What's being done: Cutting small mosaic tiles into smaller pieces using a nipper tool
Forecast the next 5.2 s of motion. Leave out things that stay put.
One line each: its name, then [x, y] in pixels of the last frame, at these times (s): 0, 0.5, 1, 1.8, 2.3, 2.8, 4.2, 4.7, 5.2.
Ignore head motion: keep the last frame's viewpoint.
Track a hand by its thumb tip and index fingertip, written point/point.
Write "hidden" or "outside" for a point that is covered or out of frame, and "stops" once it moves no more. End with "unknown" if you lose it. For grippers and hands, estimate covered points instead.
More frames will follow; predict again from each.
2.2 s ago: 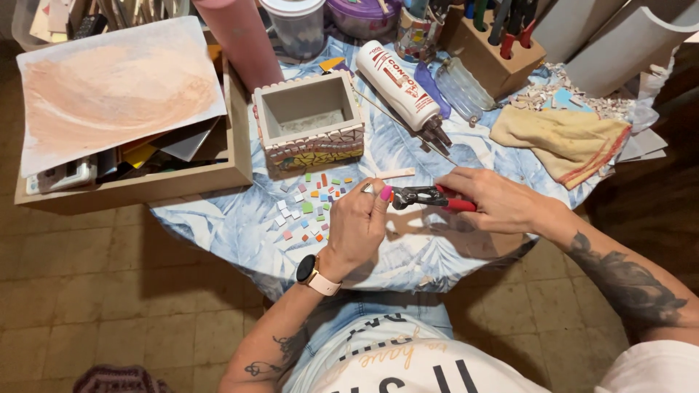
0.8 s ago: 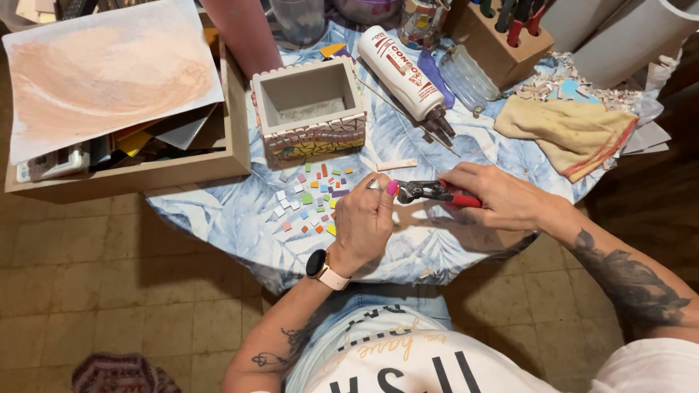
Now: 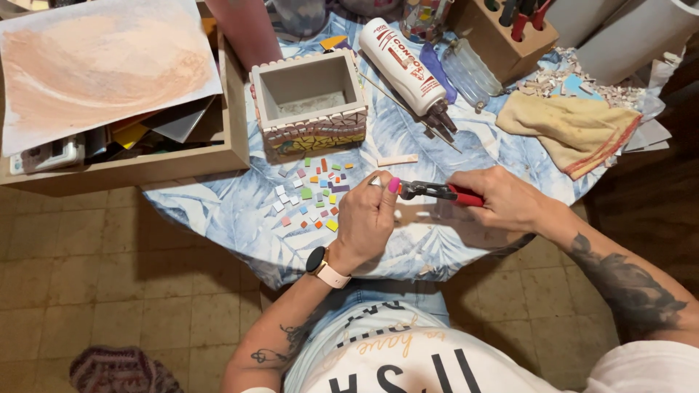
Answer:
red-handled tile nippers: [439, 191] [468, 175] [493, 153] [498, 147] [500, 147] [495, 153] [477, 167] [478, 166] [486, 154]
purple tile: [342, 46] [342, 46] [342, 46] [342, 46] [342, 46] [342, 46] hidden outside [364, 56]
small red-orange tile: [399, 189] hidden hidden [308, 235] [298, 229] stops
left hand: [392, 183]/[392, 207] [408, 206]/[401, 223] [290, 229]/[286, 240] [299, 245]/[290, 233] [365, 203]/[364, 188] [410, 156]/[407, 160] [335, 38]/[341, 42] [339, 3]/outside [421, 27]/[388, 34]
right hand: [459, 210]/[456, 201] [465, 201]/[462, 172] [478, 176]/[473, 168] [475, 174]/[473, 168] [481, 174]/[480, 164] [479, 178]/[472, 170] [469, 185]/[468, 165] [466, 185]/[467, 170] [472, 174]/[470, 161]

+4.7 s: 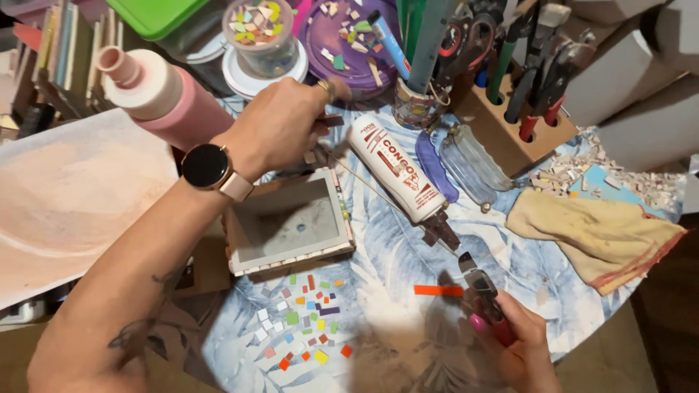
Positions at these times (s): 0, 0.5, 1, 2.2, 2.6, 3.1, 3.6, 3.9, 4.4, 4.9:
red-handled tile nippers: [485, 295] [494, 287] [473, 287] [470, 285] [500, 288] [486, 315] [447, 290] [440, 295] [432, 295] [436, 300]
purple tile: [331, 120] [343, 195] [359, 288] [340, 270] [347, 310] [375, 335] [360, 317] [367, 321] [370, 310] [373, 316]
left hand: [315, 127]/[344, 92] [401, 208]/[361, 211] [365, 273]/[371, 291] [334, 305]/[345, 274] [350, 344]/[348, 317] [363, 343]/[358, 331] [348, 351]/[337, 311] [353, 350]/[347, 332] [343, 330]/[349, 311] [353, 338]/[354, 321]
right hand: [472, 319]/[473, 299] [478, 315]/[475, 291] [463, 319]/[469, 286] [456, 317]/[461, 293] [478, 327]/[478, 298] [486, 352]/[468, 316] [467, 334]/[458, 281] [461, 344]/[453, 286] [461, 333]/[446, 289] [464, 334]/[447, 290]

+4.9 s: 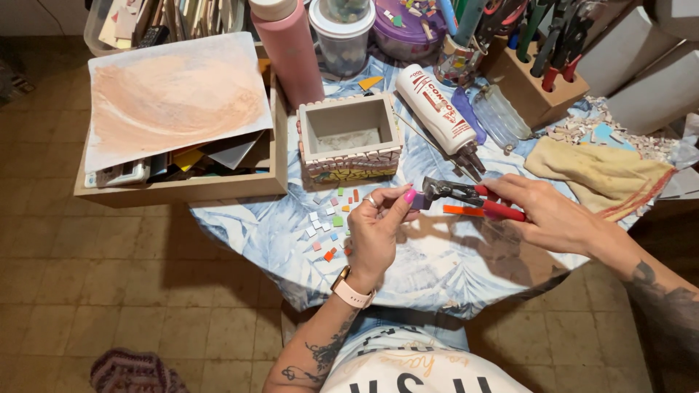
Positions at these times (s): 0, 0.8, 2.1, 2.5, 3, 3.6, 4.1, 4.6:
red-handled tile nippers: [470, 195] [466, 202] [481, 191] [486, 196] [513, 204] [537, 221] [490, 226] [494, 196]
purple tile: [419, 201] [417, 204] [414, 203] [425, 209] [444, 206] [482, 212] [461, 206] [437, 199]
left hand: [409, 198]/[409, 191] [398, 189]/[422, 181] [397, 188]/[415, 194] [398, 187]/[429, 200] [423, 179]/[452, 199] [488, 218]/[483, 221] [466, 231]/[460, 240] [435, 191]/[431, 214]
right hand: [492, 217]/[479, 191] [483, 215]/[484, 210] [487, 221]/[483, 201] [437, 215]/[465, 202] [462, 217]/[487, 208] [484, 225]/[505, 215] [454, 241]/[470, 219] [509, 221]/[501, 195]

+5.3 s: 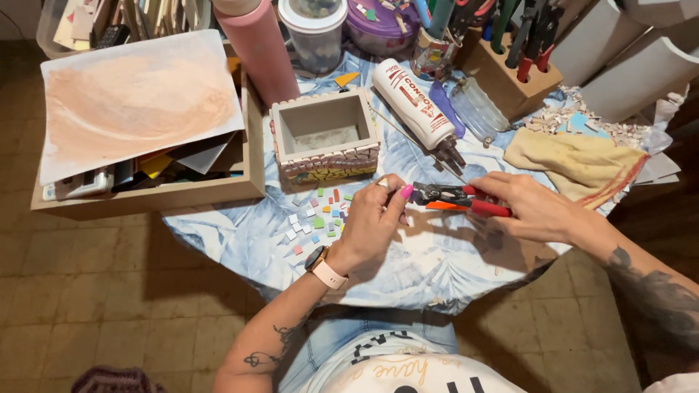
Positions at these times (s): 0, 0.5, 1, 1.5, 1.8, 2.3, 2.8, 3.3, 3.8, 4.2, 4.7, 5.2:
red-handled tile nippers: [455, 198] [456, 201] [455, 203] [457, 205] [463, 210] [476, 209] [475, 210] [473, 212] [477, 201] [483, 200] [472, 211] [468, 213]
purple tile: [413, 194] hidden hidden hidden hidden hidden hidden hidden [427, 207] stops
left hand: [409, 187]/[401, 209] [407, 187]/[396, 212] [407, 193]/[397, 216] [410, 196]/[397, 219] [418, 201]/[398, 219] [425, 201]/[424, 215] [428, 198]/[412, 222] [423, 201]/[420, 219] [426, 197]/[425, 220] [415, 193]/[432, 193] [424, 201]/[425, 198] [420, 199]/[422, 203]
right hand: [484, 214]/[468, 193] [484, 221]/[465, 194] [485, 220]/[460, 195] [481, 222]/[470, 208] [499, 226]/[482, 217] [506, 231]/[499, 217] [510, 228]/[479, 206] [503, 232]/[480, 207] [499, 225]/[487, 204] [496, 233]/[488, 209] [495, 239]/[480, 208] [493, 240]/[475, 204]

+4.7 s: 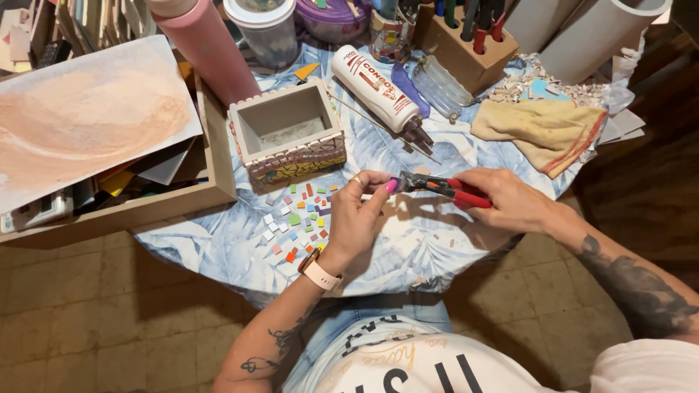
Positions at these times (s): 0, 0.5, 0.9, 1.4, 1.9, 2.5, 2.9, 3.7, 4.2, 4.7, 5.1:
red-handled tile nippers: [442, 188] [439, 191] [440, 192] [445, 195] [444, 193] [448, 194] [448, 195] [448, 195] [452, 184] [447, 190] [433, 200]
purple tile: [398, 184] [394, 186] [395, 187] [399, 194] [399, 192] hidden hidden hidden [391, 201] [401, 206] [401, 212]
left hand: [391, 184]/[393, 180] [387, 183]/[390, 186] [389, 183]/[391, 189] [392, 190]/[391, 210] [393, 187]/[394, 206] [398, 195]/[399, 211] [398, 192]/[399, 209] [396, 197]/[396, 216] [388, 213]/[407, 203] [397, 225]/[412, 204] [382, 223]/[402, 235]
right hand: [468, 212]/[450, 184] [466, 214]/[445, 180] [465, 213]/[445, 182] [474, 219]/[457, 200] [474, 220]/[453, 192] [477, 213]/[466, 196] [473, 215]/[455, 189] [469, 217]/[458, 199] [407, 226]/[418, 203] [400, 214]/[420, 193] [398, 218]/[415, 197]

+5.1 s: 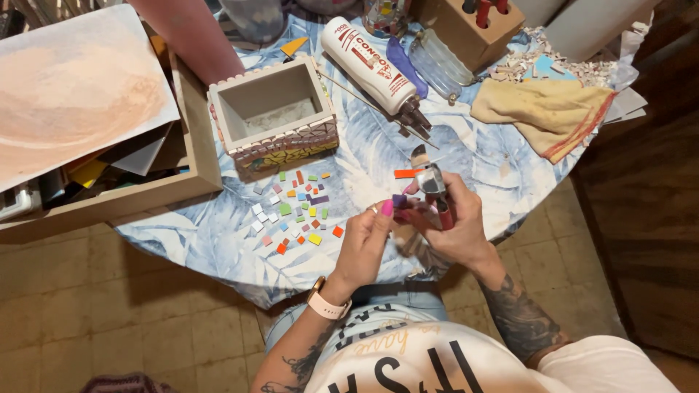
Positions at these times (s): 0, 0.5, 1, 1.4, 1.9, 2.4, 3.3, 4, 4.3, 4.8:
purple tile: [399, 201] [395, 208] [376, 196] [373, 197] [375, 198] [376, 199] [383, 204] stops
left hand: [379, 213]/[399, 224] [395, 206]/[402, 217] [366, 191]/[373, 211] [363, 192]/[367, 213] [365, 193]/[369, 213] [361, 190]/[369, 228] [377, 198]/[382, 216] [377, 199]/[378, 218] stops
right hand: [396, 209]/[415, 187] [400, 219]/[410, 194] [454, 214]/[438, 188] [447, 219]/[425, 189] [449, 221]/[429, 190] [463, 216]/[437, 189] [455, 214]/[447, 201] [461, 214]/[435, 190] stops

